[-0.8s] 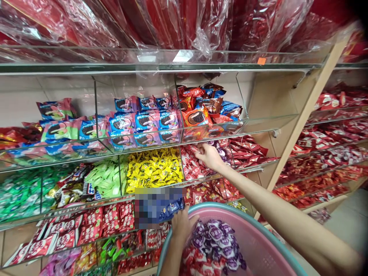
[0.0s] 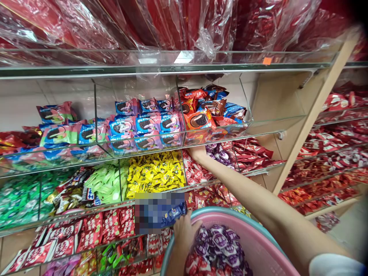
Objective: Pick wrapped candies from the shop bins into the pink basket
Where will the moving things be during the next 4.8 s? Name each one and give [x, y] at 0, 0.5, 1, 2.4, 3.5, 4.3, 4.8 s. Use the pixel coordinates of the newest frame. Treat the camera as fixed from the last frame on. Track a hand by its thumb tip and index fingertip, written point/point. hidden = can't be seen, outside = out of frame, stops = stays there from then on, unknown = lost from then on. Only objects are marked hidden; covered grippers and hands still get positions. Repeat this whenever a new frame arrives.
pink basket nested in a teal basket: [229, 248] [235, 254] [239, 271] outside [240, 275] outside outside
right hand: [185, 142]/[185, 139] [198, 174]/[193, 168] [202, 176]/[200, 168] outside [197, 167]/[200, 165] outside outside

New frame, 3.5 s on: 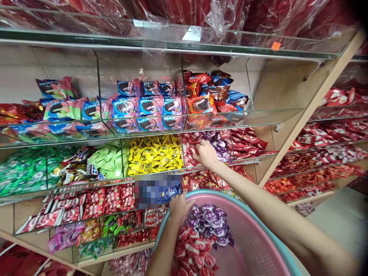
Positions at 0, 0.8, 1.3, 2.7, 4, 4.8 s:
pink basket nested in a teal basket: [223, 241] [229, 261] [230, 254] [226, 241] [232, 269] [228, 267]
right hand: [194, 153]/[197, 151] outside/[209, 272] outside/[196, 262] [201, 153]/[203, 148] [210, 228]/[211, 224] [189, 245]/[194, 243]

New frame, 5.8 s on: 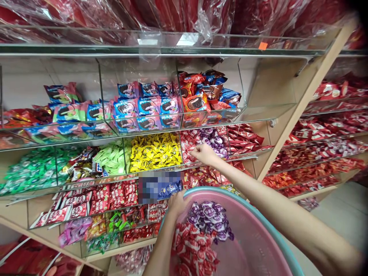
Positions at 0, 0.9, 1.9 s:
pink basket nested in a teal basket: [227, 239] [225, 243] [241, 273]
left hand: [191, 196]/[188, 192] [188, 199]/[184, 192] [200, 201]/[195, 194]
right hand: [190, 153]/[195, 158] [181, 150]/[188, 152] [189, 259]/[193, 261]

